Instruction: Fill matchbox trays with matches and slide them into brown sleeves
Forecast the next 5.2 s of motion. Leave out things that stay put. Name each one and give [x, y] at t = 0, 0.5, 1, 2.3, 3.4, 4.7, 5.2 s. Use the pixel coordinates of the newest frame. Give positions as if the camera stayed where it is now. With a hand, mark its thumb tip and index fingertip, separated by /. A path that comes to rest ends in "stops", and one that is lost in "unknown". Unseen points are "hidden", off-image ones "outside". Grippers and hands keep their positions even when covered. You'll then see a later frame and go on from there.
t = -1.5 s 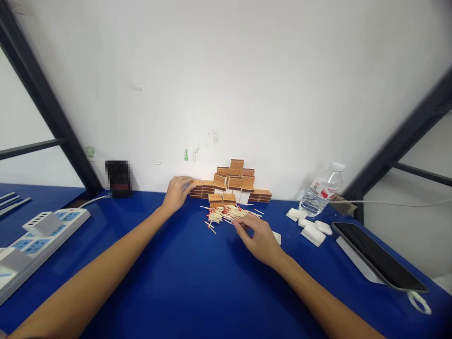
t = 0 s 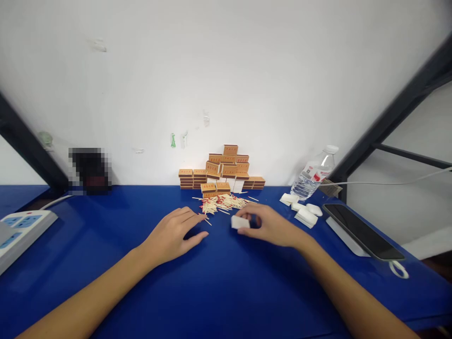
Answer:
white matchbox tray: [240, 222] [211, 241] [209, 239] [204, 237] [207, 239] stops
small bunch of red-tipped matches: hidden hidden [228, 201] [209, 231] [211, 239] [212, 245] [211, 243]
left hand: [206, 235]/[208, 220] [211, 250]/[209, 237] [210, 247]/[206, 238] [208, 241]/[204, 231] [210, 244]/[206, 233] stops
right hand: [239, 231]/[237, 222] [232, 203]/[233, 205] [228, 203]/[230, 202] [215, 233]/[216, 232] [218, 238]/[221, 235] [219, 239]/[217, 240] [220, 236]/[218, 239]

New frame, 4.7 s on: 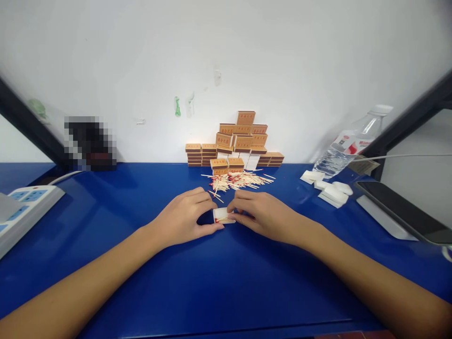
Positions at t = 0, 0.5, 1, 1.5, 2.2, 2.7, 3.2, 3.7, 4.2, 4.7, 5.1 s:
white matchbox tray: [223, 216] [223, 214] [221, 210] [224, 214] [215, 204] [223, 210] [221, 214] [220, 211] [221, 213] [222, 216] [225, 217]
small bunch of red-tipped matches: hidden hidden hidden hidden [219, 178] [227, 191] [220, 214] [219, 213] [221, 215] [222, 216] hidden
left hand: [224, 224]/[219, 213] [223, 223]/[219, 211] [222, 221]/[216, 210] [223, 223]/[215, 213] [213, 213]/[206, 205] [221, 219]/[214, 210] [221, 220]/[216, 213] [221, 220]/[217, 211] [222, 223]/[217, 213] [225, 224]/[219, 213] [223, 228]/[219, 217]
right hand: [232, 215]/[229, 215] [232, 211]/[230, 215] [229, 212]/[230, 216] [215, 181]/[229, 191] [223, 178]/[227, 181] [224, 195]/[230, 203] [221, 213]/[225, 214] [227, 214]/[228, 219] [225, 213]/[229, 217] [225, 211]/[228, 212] [227, 201]/[230, 205]

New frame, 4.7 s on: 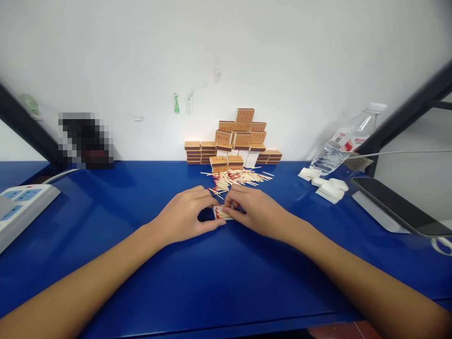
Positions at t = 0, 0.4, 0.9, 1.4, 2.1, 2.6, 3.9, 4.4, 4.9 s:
red-tipped match: hidden hidden [239, 186] [234, 197] hidden hidden hidden hidden hidden
right hand: [225, 208]/[229, 209] [227, 198]/[231, 202] [235, 192]/[240, 196] [235, 197]/[234, 199] [223, 195]/[229, 197] [227, 191]/[227, 192] [223, 189]/[220, 190] [223, 190]/[221, 190] [225, 189]/[225, 188]

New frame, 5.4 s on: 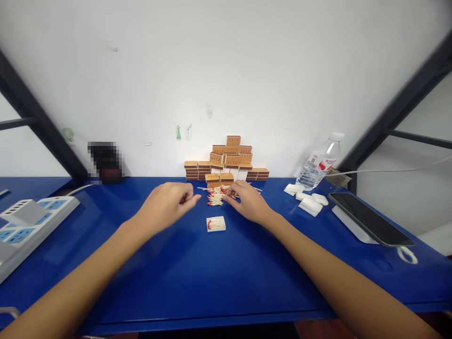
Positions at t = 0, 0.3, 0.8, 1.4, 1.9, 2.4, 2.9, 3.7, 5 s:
white matchbox tray: [216, 224] [216, 224] [216, 224] [217, 224] [218, 225] [215, 220] [212, 217] [214, 219] [210, 214]
left hand: [199, 200]/[184, 209] [191, 202]/[179, 207] [205, 212]/[205, 209] [209, 228]/[208, 216] [212, 230]/[215, 215] [211, 227]/[210, 218] [209, 224]/[206, 215] [209, 226]/[209, 216] [207, 220]/[206, 214]
right hand: [224, 197]/[228, 198] [226, 197]/[231, 201] [230, 202]/[234, 204] [220, 214]/[224, 217] [222, 221]/[226, 224] [219, 205]/[218, 202] [225, 203]/[228, 207] [222, 208]/[223, 209] [229, 199]/[231, 203]

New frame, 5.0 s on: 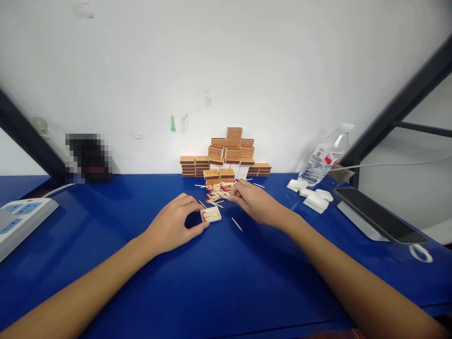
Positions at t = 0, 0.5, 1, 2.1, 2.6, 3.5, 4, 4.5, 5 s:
white matchbox tray: [210, 215] [213, 219] [215, 220] [214, 219] [219, 228] [213, 215] [210, 211] [217, 230] [210, 216]
red-tipped match: [237, 224] hidden hidden hidden [247, 220] [216, 203] [212, 208] hidden hidden
left hand: [208, 222]/[206, 214] [210, 226]/[208, 217] [210, 228]/[209, 218] [210, 227]/[209, 216] [214, 233]/[215, 222] [210, 223]/[210, 212] [209, 218]/[207, 208] [213, 240]/[215, 228] [208, 223]/[205, 215]
right hand: [231, 197]/[233, 201] [220, 213]/[222, 216] [218, 212]/[213, 212] [218, 215]/[221, 217] [238, 216]/[247, 218] [218, 197]/[220, 200] [213, 206]/[215, 208] [217, 206]/[222, 207] [221, 208]/[225, 211]

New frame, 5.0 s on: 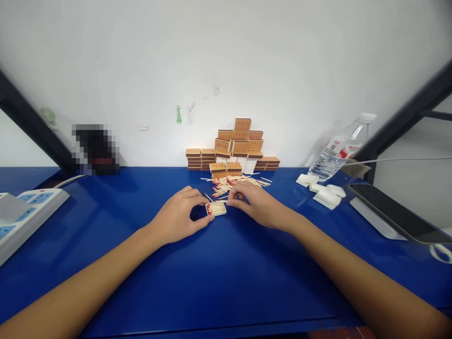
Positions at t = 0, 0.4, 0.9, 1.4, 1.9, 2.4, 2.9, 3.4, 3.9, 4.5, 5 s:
white matchbox tray: [216, 209] [220, 214] [219, 211] [218, 207] [217, 209] [220, 213] [216, 209] [223, 215] [216, 207] [216, 208] [218, 211]
right hand: [227, 202]/[232, 205] [225, 208]/[218, 204] [221, 196]/[222, 198] [225, 194]/[225, 196] [229, 196]/[231, 201] [224, 194]/[225, 197] [225, 190]/[228, 195] [222, 194]/[224, 196] [222, 193]/[224, 195] [222, 205]/[223, 210] [223, 208]/[221, 209]

